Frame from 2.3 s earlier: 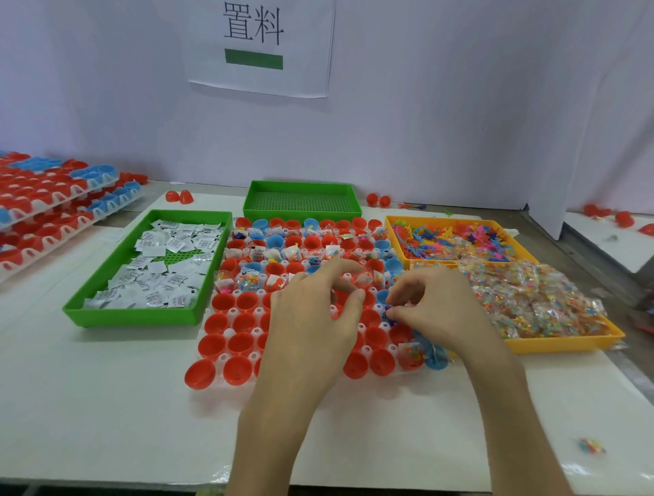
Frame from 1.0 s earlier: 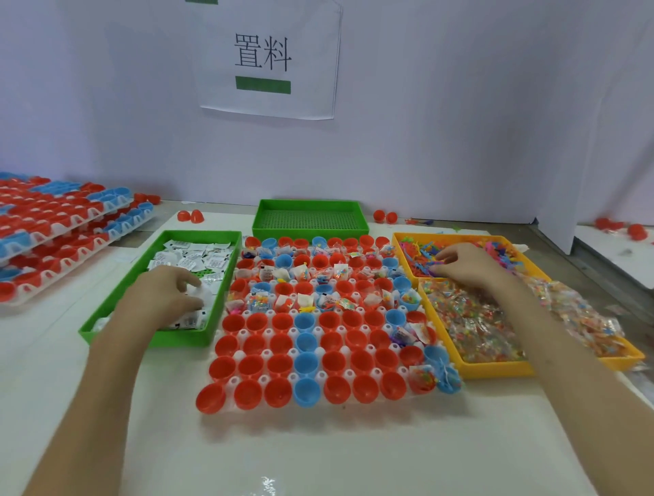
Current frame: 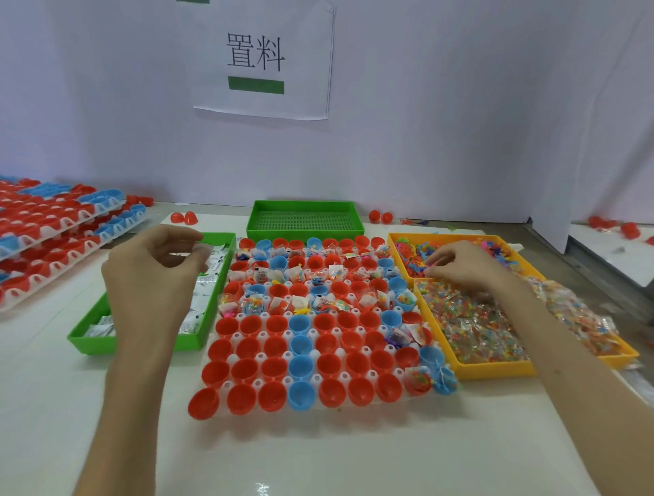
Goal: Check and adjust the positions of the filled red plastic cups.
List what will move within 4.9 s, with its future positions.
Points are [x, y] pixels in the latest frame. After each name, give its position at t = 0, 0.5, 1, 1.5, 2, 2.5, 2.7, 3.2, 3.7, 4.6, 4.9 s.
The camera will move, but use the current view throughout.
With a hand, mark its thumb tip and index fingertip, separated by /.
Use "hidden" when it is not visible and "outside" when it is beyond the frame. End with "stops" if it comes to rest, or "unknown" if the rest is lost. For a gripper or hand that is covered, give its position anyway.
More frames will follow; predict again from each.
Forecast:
small white paper packet: [202, 252] [327, 285] [360, 285] [379, 272] [333, 277] [345, 280] [358, 283] [358, 285] [374, 293] [372, 287] [370, 285]
small orange plastic toy: hidden hidden [404, 253] [377, 270] [327, 269] [340, 274] [355, 276] [359, 280] [378, 288] stops
clear bag of colorful candy: hidden hidden hidden hidden hidden [473, 292] [457, 274] [485, 287] [392, 280] hidden hidden
left hand: [210, 247]/[203, 233] [322, 273]/[316, 263] [359, 281]/[353, 264] [381, 284]/[379, 262] [333, 276]/[328, 259] [344, 278]/[338, 262] [358, 282]/[351, 265] [362, 290]/[353, 265] [379, 296]/[364, 271] [367, 288]/[354, 271] [360, 294]/[350, 266]
right hand: [426, 266]/[427, 262] [433, 255]/[434, 253] [414, 257]/[415, 241] [383, 281]/[386, 271] [455, 311]/[458, 292] [482, 292]/[478, 284] [468, 278]/[469, 268] [493, 292]/[506, 285] [405, 279]/[403, 271] [372, 298]/[373, 290] [370, 295]/[372, 283]

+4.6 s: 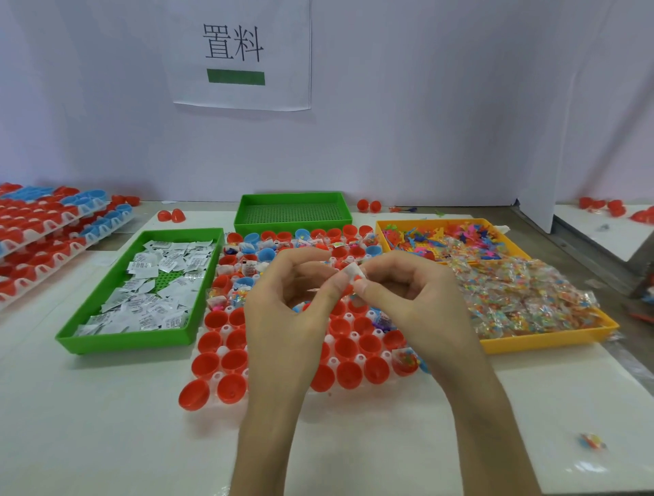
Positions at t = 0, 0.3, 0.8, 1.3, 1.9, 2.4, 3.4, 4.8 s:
small white paper packet: [354, 273] [351, 271] [360, 280] hidden hidden [366, 321] stops
left hand: [348, 273]/[334, 257] [342, 280]/[330, 252] [340, 278]/[329, 259] [299, 268]/[306, 262] [296, 269]/[304, 264] [294, 271]/[306, 268] [333, 302]/[343, 288] [180, 281]/[182, 280]
right hand: [355, 284]/[355, 276] [352, 281]/[353, 269] [353, 283]/[353, 275] [362, 309]/[358, 312] [360, 321]/[357, 326] [356, 322]/[352, 316] [370, 326]/[362, 309] [416, 248]/[417, 250]

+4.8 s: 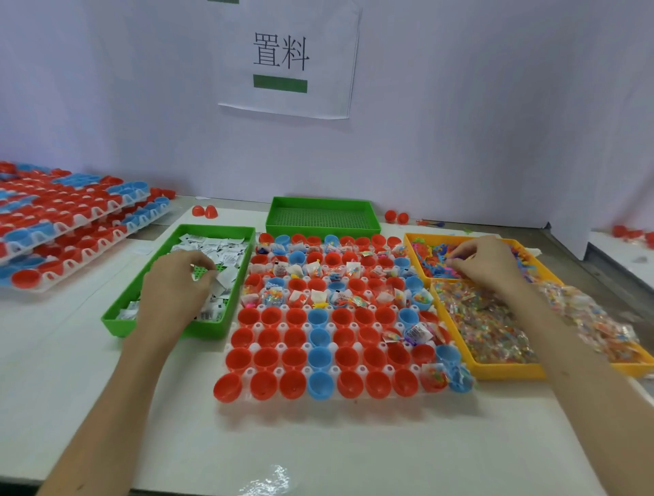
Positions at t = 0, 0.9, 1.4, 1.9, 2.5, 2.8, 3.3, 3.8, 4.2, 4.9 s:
small white paper packet: hidden [385, 257] [405, 272] [405, 277] [392, 272] [402, 269] [390, 271] [395, 283] [413, 288] [399, 283]
small purple plastic toy: hidden [404, 265] [426, 282] [423, 286] [422, 283] [410, 286] [394, 270] [400, 282] [419, 288] [405, 284]
clear bag of colorful candy: hidden hidden hidden hidden hidden hidden hidden [483, 292] [448, 276] [427, 273]
left hand: [215, 274]/[218, 273] [374, 246]/[375, 241] [350, 251]/[353, 247] [369, 270]/[370, 253] [389, 276]/[387, 266] [401, 275]/[411, 266] [392, 283]/[390, 268] [399, 290]/[400, 278] [417, 299]/[414, 286] [404, 294]/[406, 278]
right hand: [445, 262]/[447, 264] [404, 264]/[404, 246] [416, 269]/[418, 256] [414, 270]/[420, 259] [414, 269]/[425, 255] [404, 269]/[415, 262] [456, 308]/[462, 292] [486, 295]/[490, 287] [453, 269]/[461, 257] [413, 268]/[410, 255]

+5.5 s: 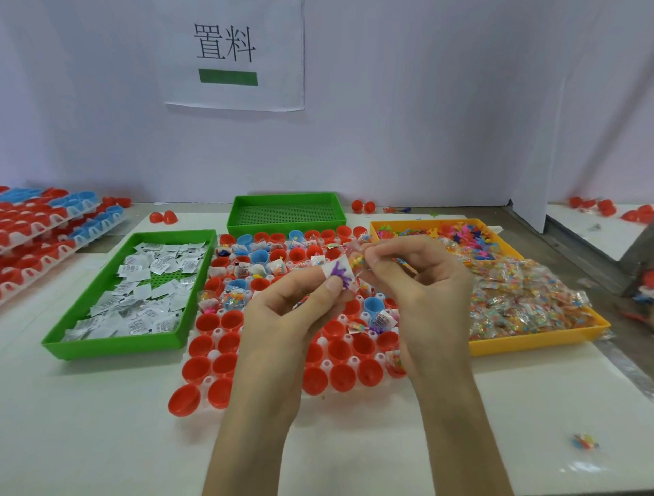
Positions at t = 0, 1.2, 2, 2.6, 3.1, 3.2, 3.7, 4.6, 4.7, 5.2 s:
small white paper packet: [338, 272] [336, 290] [331, 312] hidden hidden hidden hidden hidden hidden hidden
small purple plastic toy: [340, 273] hidden [330, 321] [329, 334] stops
clear bag of colorful candy: [359, 261] [334, 287] hidden hidden [334, 328] stops
small white paper packet: hidden hidden hidden hidden hidden hidden hidden [276, 224] [297, 224] [306, 251]
small pink plastic toy: hidden hidden hidden hidden hidden hidden hidden [366, 199] [356, 207] [330, 255]
left hand: [342, 286]/[346, 272] [338, 294]/[338, 281] [293, 276]/[304, 265] [284, 272]/[296, 265] [247, 275]/[257, 265] [200, 269]/[210, 253] [176, 300]/[177, 296] [261, 222]/[251, 214] [286, 223]/[274, 209] [300, 246]/[293, 244]
right hand: [365, 256]/[371, 251] [338, 293]/[338, 290] [328, 306]/[334, 312] [327, 317]/[331, 327] [319, 309]/[323, 300] [341, 274]/[340, 273] [410, 257]/[412, 253] [364, 205]/[366, 196] [350, 217]/[353, 206] [332, 262]/[334, 252]

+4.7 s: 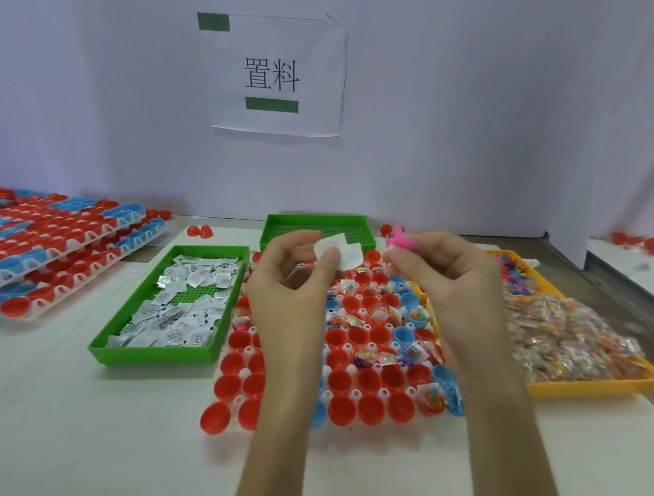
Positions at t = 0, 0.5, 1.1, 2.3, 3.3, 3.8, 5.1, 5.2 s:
small white paper packet: [339, 253] [348, 281] [362, 294] [359, 304] [336, 304] [377, 314] [357, 312] [356, 312]
small pink plastic toy: [400, 240] [371, 286] [374, 295] [365, 296] [340, 297] [377, 310] [355, 302] [355, 302]
clear bag of colorful candy: hidden hidden hidden hidden [474, 306] [377, 294] [430, 334] [430, 334]
left hand: [328, 251]/[318, 237] [343, 276]/[337, 273] [361, 287]/[352, 279] [372, 310]/[375, 298] [338, 304]/[342, 294] [379, 317]/[372, 307] [353, 312]/[354, 302] [353, 312]/[354, 302]
right hand: [392, 249]/[396, 239] [374, 294]/[376, 284] [392, 293]/[394, 275] [372, 302]/[373, 290] [485, 306]/[482, 298] [396, 299]/[399, 286] [435, 338]/[435, 333] [441, 334]/[438, 332]

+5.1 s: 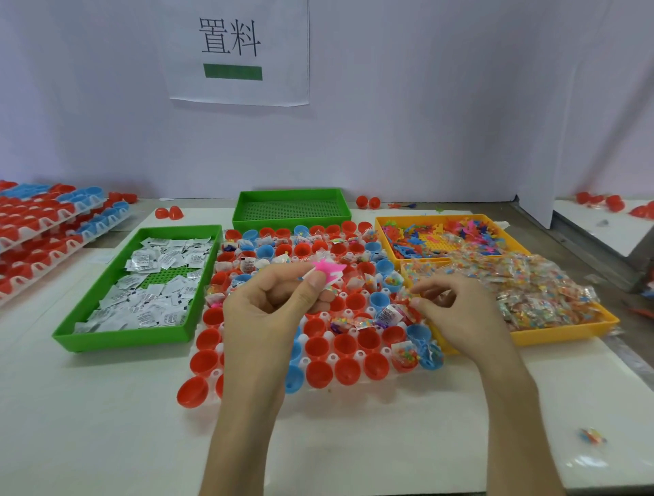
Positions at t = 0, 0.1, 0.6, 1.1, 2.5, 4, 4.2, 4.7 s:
small white paper packet: [324, 275] [324, 275] [326, 276] [329, 288] hidden hidden hidden hidden
small pink plastic toy: [328, 269] [328, 269] [325, 270] [333, 285] hidden [321, 329] stops
clear bag of colorful candy: [404, 296] [404, 295] [449, 242] [335, 296] hidden hidden hidden hidden
clear bag of colorful candy: hidden hidden hidden hidden hidden hidden [437, 252] [452, 227]
left hand: [320, 274]/[321, 265] [320, 275]/[321, 265] [316, 275]/[319, 268] [336, 294]/[330, 288] [253, 278]/[260, 278] [191, 278]/[193, 258] [193, 272]/[198, 257] [186, 256]/[187, 254]
right hand: [409, 299]/[408, 294] [414, 295]/[411, 293] [457, 247]/[458, 239] [336, 284]/[333, 274] [307, 316]/[300, 323] [434, 243]/[444, 231] [436, 249]/[443, 250] [454, 225]/[454, 229]

